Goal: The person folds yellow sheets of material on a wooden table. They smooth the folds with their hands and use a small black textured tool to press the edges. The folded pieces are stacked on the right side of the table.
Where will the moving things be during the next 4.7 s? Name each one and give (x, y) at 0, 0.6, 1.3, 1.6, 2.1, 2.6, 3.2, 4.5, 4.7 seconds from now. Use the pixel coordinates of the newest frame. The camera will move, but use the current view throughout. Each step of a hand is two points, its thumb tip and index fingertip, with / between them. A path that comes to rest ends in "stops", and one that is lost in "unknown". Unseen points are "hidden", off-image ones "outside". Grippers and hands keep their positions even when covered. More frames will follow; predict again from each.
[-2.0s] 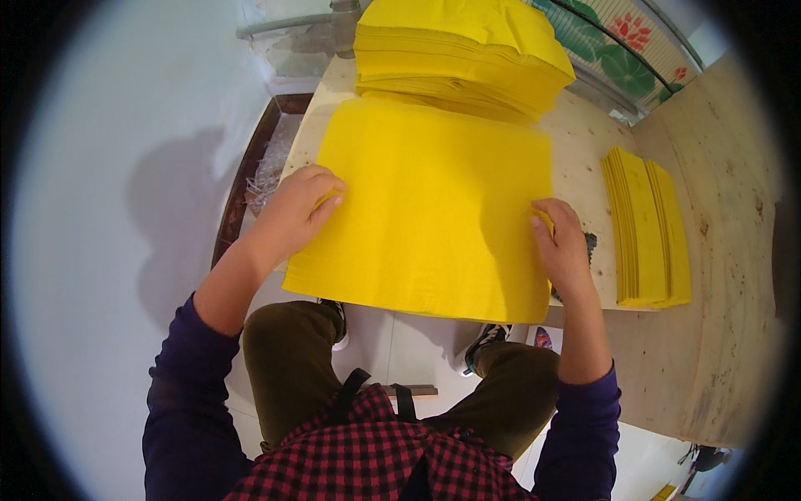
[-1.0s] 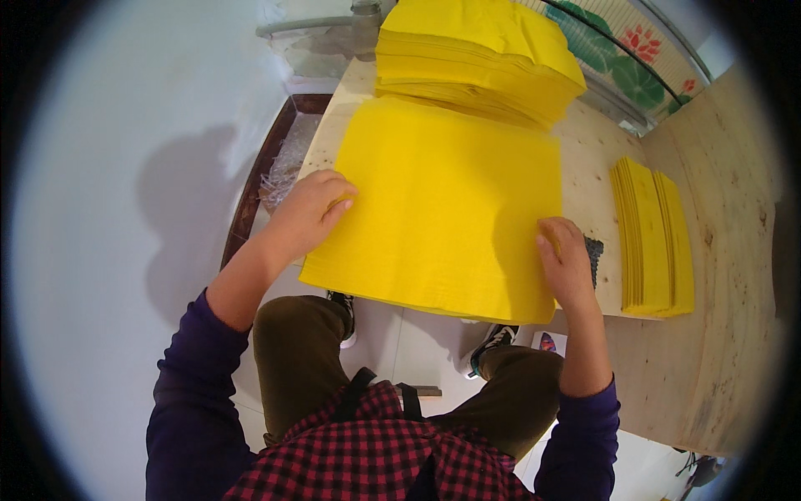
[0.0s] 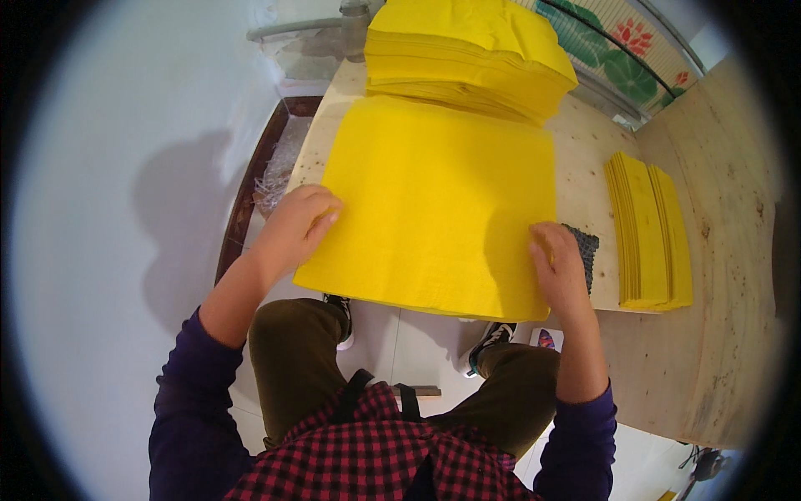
left hand: (331, 217)/(335, 208) (331, 244)/(335, 220) (305, 250)/(302, 228) (304, 245)/(304, 227) (313, 254)/(320, 236) (318, 247)/(323, 230) (320, 242)/(324, 232) (305, 248)/(310, 244) (300, 249)/(305, 244)
right hand: (535, 249)/(537, 231) (538, 267)/(541, 249) (542, 295)/(550, 276) (538, 300)/(544, 278) (546, 291)/(553, 278) (552, 287)/(557, 277) (554, 287)/(558, 275) (553, 286)/(558, 277) (573, 270)/(569, 261)

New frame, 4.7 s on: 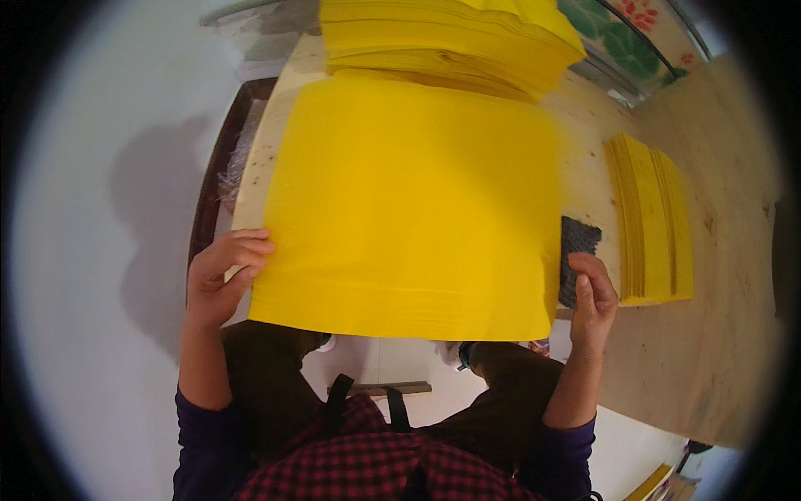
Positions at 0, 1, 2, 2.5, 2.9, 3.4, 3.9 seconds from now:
left hand: (255, 269)/(260, 263) (256, 270)/(260, 265) (250, 245)/(269, 197) (238, 242)/(247, 192) (474, 289)/(506, 240) (513, 303)/(533, 270) (506, 314)/(535, 273)
right hand: (578, 275)/(573, 263) (575, 268)/(568, 255) (597, 273)/(566, 231) (603, 270)/(576, 238) (578, 299)/(560, 272) (517, 326)/(526, 278) (528, 317)/(528, 274)

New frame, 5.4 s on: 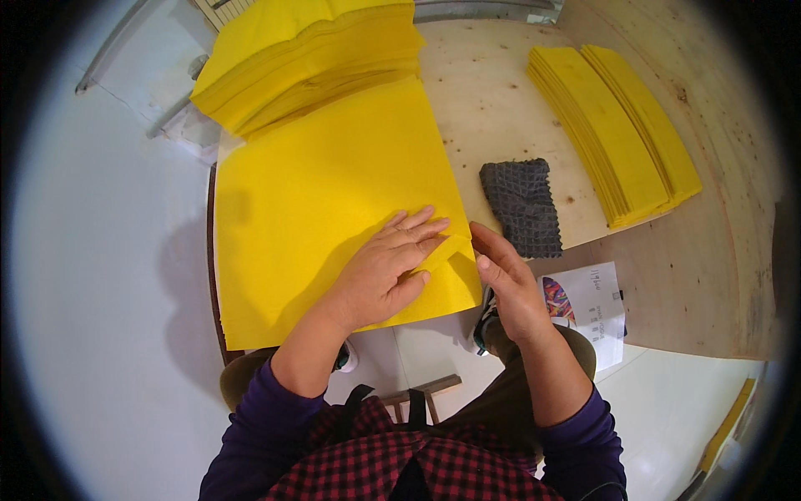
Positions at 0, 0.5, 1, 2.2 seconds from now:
right hand: (471, 262)/(475, 226) (462, 298)/(466, 234) (463, 293)/(467, 228) (455, 271)/(487, 201)

